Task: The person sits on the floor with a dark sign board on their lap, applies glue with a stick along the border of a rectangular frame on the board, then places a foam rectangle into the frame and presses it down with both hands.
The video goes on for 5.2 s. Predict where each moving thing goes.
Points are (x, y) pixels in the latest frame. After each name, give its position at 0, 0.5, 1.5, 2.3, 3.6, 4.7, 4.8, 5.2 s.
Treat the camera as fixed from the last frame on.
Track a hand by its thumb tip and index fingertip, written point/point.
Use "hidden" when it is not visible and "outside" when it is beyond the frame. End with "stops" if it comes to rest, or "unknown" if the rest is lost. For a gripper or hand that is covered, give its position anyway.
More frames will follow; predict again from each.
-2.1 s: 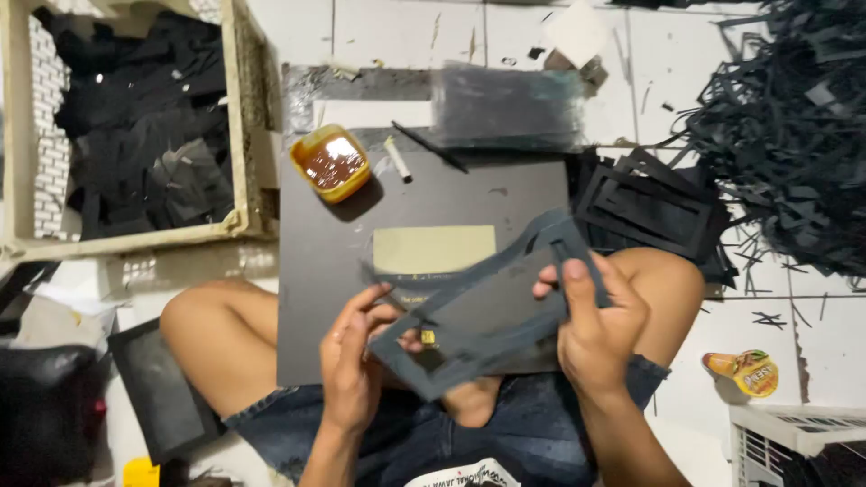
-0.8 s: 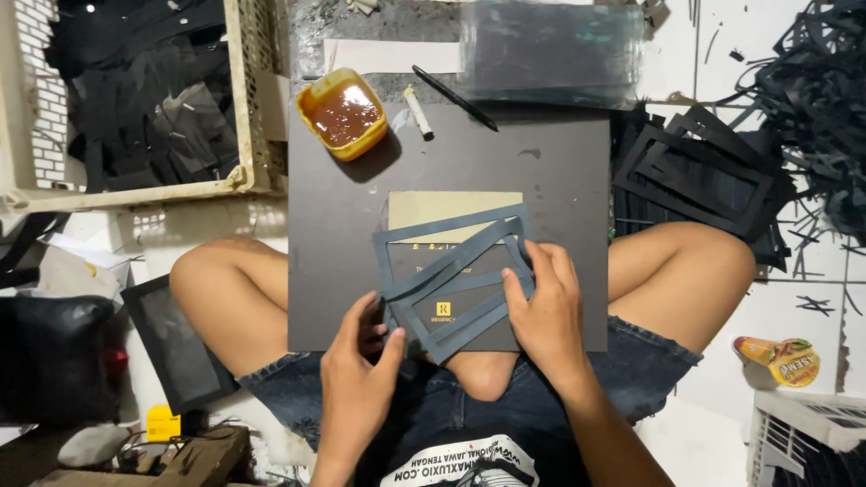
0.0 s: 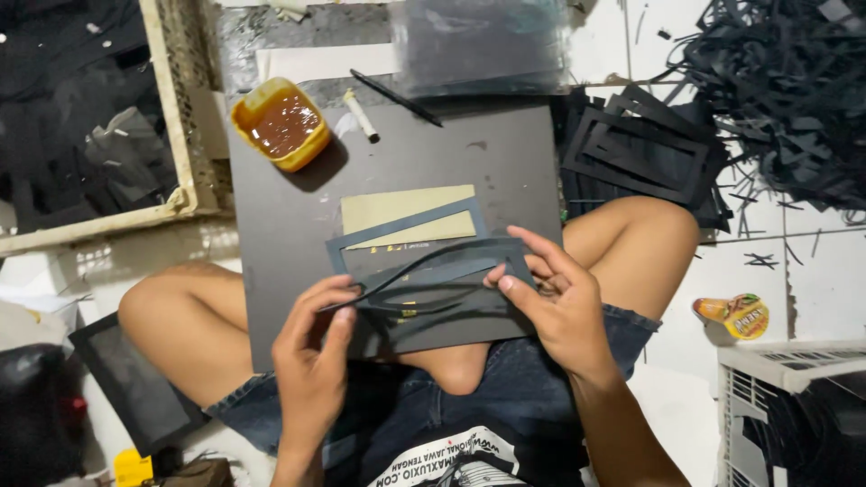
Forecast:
blue-gray rectangular frame: (409, 246) (409, 246) (409, 246) (419, 277) (418, 277) (399, 286) stops
bunch of blue-gray frames: (436, 281) (440, 259) (634, 152) stops
white glue applicator stick: (361, 116) (361, 116) (361, 116) (361, 116) (361, 116) (386, 141) (386, 159) (377, 210)
left hand: (349, 316)/(356, 301) (390, 322)/(358, 262) (350, 280)/(327, 250) (343, 282)/(328, 250) (336, 288)/(339, 255) (305, 279)/(297, 254) (304, 278)/(297, 253) (300, 273)/(301, 253)
right hand: (504, 288)/(508, 232) (515, 287)/(509, 269) (602, 199)/(602, 179) (489, 289)/(496, 264) (494, 268)/(487, 249) (395, 148)/(377, 151) (396, 166)/(372, 166) (390, 212)/(367, 202)

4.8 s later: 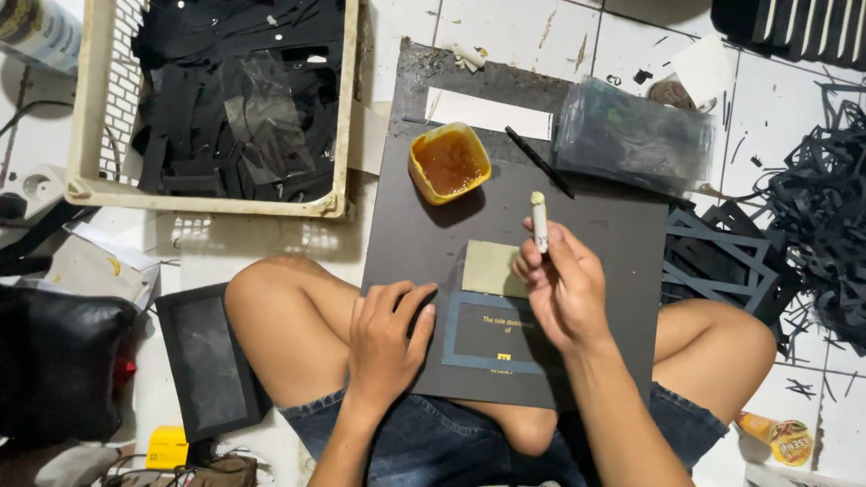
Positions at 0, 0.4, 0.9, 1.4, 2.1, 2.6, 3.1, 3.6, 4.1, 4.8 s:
white glue applicator stick: (540, 222) (525, 266) (510, 280) (490, 300) (520, 265) (466, 166) (478, 173) (533, 224) (647, 337) (488, 303)
left hand: (431, 310)/(430, 285) (432, 305)/(436, 286) (430, 304)/(431, 290) (459, 306)/(458, 305) (382, 269)/(368, 267) (418, 300)/(421, 287) (421, 301)/(426, 290) (429, 296)/(433, 287) (437, 290)/(438, 278) (454, 297)/(452, 294)
right hand: (554, 232)/(526, 225) (541, 273)/(523, 258) (535, 282)/(515, 269) (515, 299)/(496, 289) (544, 263)/(530, 255) (477, 169)/(478, 160) (499, 155)/(500, 157) (555, 206)/(538, 218) (680, 344)/(669, 315) (493, 310)/(493, 300)

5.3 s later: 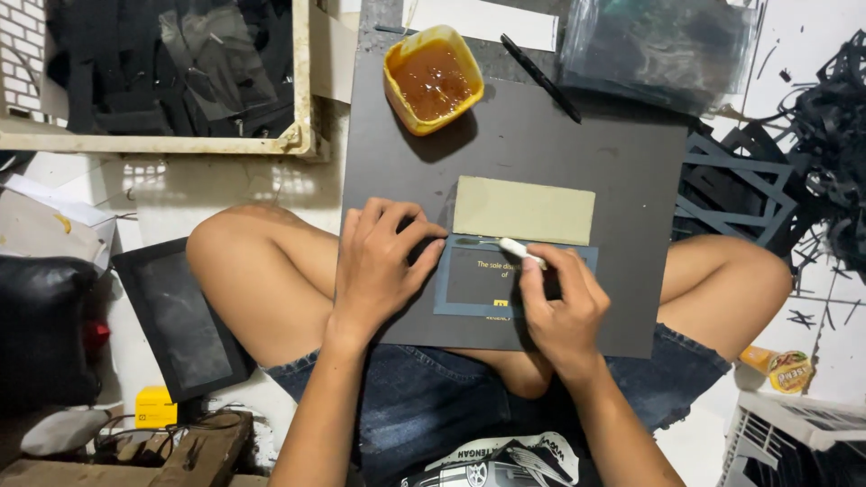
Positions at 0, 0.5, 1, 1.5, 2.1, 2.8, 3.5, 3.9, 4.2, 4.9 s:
white glue applicator stick: (522, 253) (554, 261) (499, 257) (535, 259) (503, 253) (548, 261) (485, 117) (448, 80) (487, 101) (614, 258)
right hand: (529, 259)/(528, 249) (557, 266)/(558, 259) (499, 268)/(499, 259) (535, 266)/(536, 259) (503, 265)/(505, 257) (550, 270)/(550, 266) (495, 126)/(496, 113) (450, 76)/(458, 68) (498, 103)/(497, 97) (639, 261)/(636, 255)

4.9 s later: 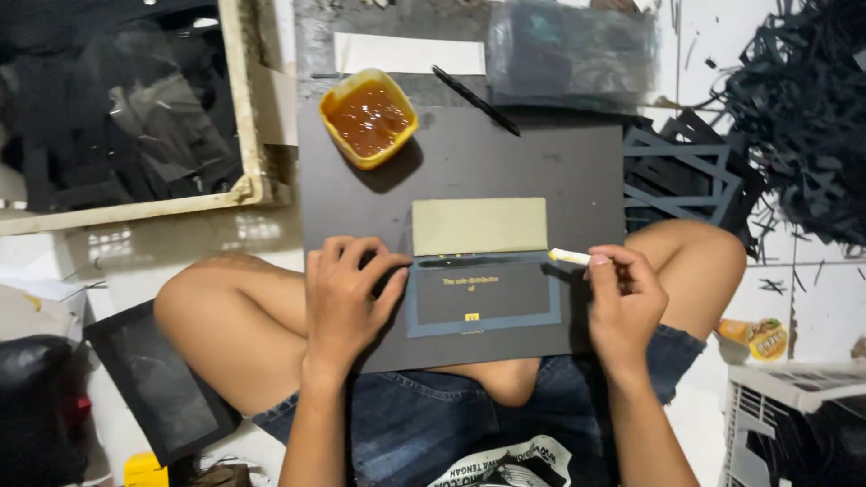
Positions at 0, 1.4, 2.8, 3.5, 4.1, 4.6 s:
white glue applicator stick: (574, 257) (538, 265) (574, 262) (567, 297) (573, 308) (600, 320)
left hand: (405, 271)/(407, 266) (408, 265)/(410, 262) (548, 248)/(540, 231) (548, 242)/(542, 231) (547, 239)/(542, 228) (557, 232)/(548, 227)
right hand: (597, 257)/(593, 251) (543, 269)/(543, 267) (580, 264)/(576, 259) (571, 297)/(566, 298) (577, 309)/(573, 309) (619, 318)/(609, 319)

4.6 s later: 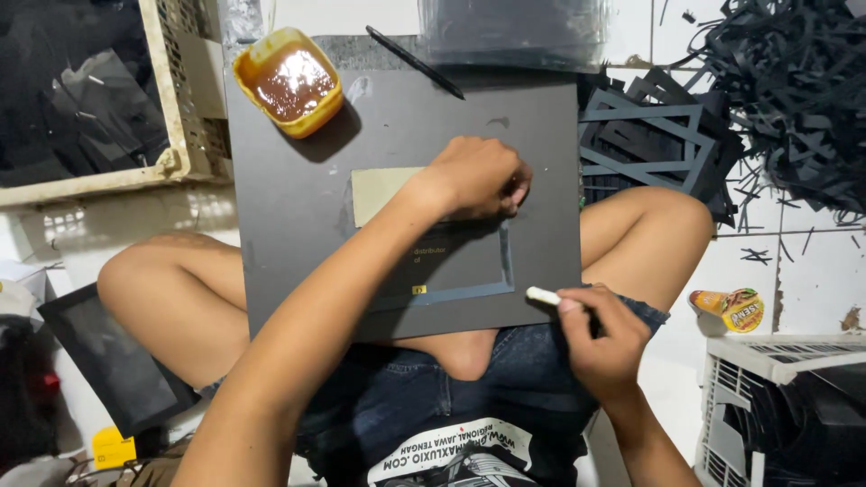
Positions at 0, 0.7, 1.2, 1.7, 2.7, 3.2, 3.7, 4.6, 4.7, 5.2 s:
white glue applicator stick: (548, 298) (453, 160) (270, 92) (326, 138) (344, 253) (337, 253) (347, 270) (360, 308) (361, 321) (346, 251)
left hand: (513, 208)/(505, 203) (292, 213)/(293, 208) (289, 225)/(285, 219) (287, 219)/(286, 215) (348, 235)/(323, 211) (347, 232)/(322, 205) (339, 226)/(314, 207) (343, 228)/(320, 206) (345, 229)/(321, 206) (347, 236)/(325, 212)
right hand: (568, 296)/(557, 296) (467, 172)/(470, 146) (259, 88)/(269, 78) (334, 133)/(326, 128) (353, 255)/(346, 250) (346, 253)/(341, 252) (361, 280)/(355, 274) (373, 319)/(365, 315) (371, 329)/(365, 330) (354, 256)/(349, 253)

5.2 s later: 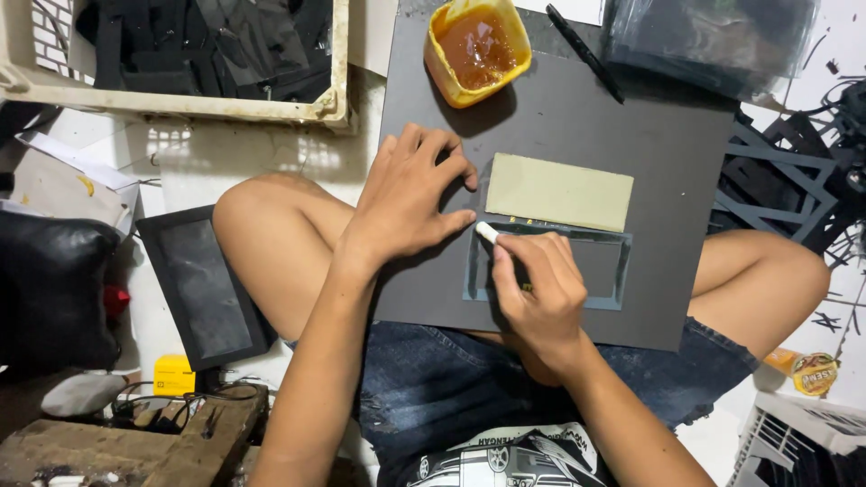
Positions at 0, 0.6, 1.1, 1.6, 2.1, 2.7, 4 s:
white glue applicator stick: (491, 235) (514, 233) (609, 247) (516, 231) (491, 230) (483, 277) (487, 45)
left hand: (472, 217)/(460, 187) (468, 218)/(457, 189) (473, 221)/(469, 188) (469, 221)/(468, 188) (466, 222)/(463, 189) (466, 219)/(459, 186) (430, 217)/(431, 213)
right hand: (498, 242)/(495, 238) (519, 242)/(516, 241) (615, 254)/(616, 253) (516, 240)/(515, 236) (494, 240)/(492, 238) (492, 283)/(489, 285) (487, 34)/(504, 27)

